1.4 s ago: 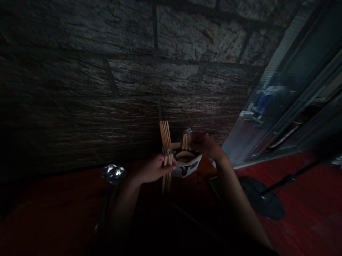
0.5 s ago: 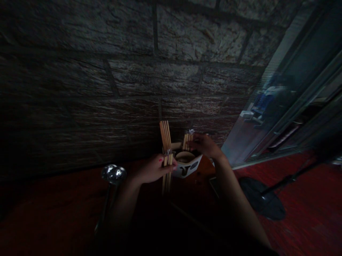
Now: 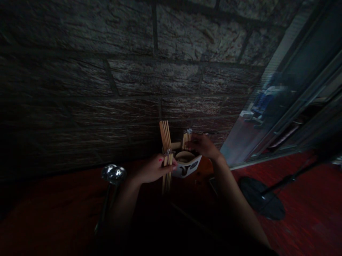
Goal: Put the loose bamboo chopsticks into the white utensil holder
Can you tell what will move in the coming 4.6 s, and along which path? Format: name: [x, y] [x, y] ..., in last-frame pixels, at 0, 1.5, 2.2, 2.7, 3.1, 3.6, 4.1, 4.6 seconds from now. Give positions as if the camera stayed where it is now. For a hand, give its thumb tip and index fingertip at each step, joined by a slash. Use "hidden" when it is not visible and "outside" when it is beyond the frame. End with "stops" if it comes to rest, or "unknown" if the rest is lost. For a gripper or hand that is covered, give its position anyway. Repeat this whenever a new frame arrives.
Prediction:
right hand: [186, 143]/[186, 144] [194, 141]/[194, 143] [192, 143]/[190, 144] [192, 144]/[188, 140] [191, 143]/[188, 142] [189, 144]/[189, 142] [185, 144]/[185, 142] [184, 142]/[187, 143]

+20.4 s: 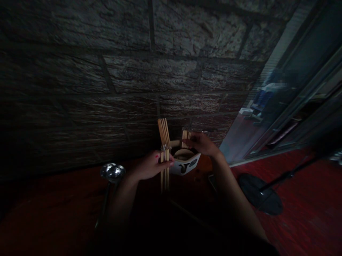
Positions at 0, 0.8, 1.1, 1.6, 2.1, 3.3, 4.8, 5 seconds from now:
bundle of bamboo chopsticks: [165, 168] [166, 171] [162, 166] [144, 203] [155, 210] [161, 204] stops
single bamboo chopstick: [190, 216] [190, 216] [190, 216] [190, 216] [187, 206] [171, 196] stops
left hand: [174, 163]/[175, 163] [174, 166]/[174, 165] [169, 159]/[169, 160] [156, 198]/[165, 190] [151, 223]/[169, 208] [185, 137]/[180, 130] [186, 137]/[188, 135] [187, 138]/[187, 133]
right hand: [184, 141]/[186, 145] [184, 143]/[186, 143] [187, 142]/[187, 141] [193, 174]/[195, 178] [200, 223]/[198, 220] [198, 142]/[195, 140] [194, 137]/[190, 138] [194, 137]/[190, 138]

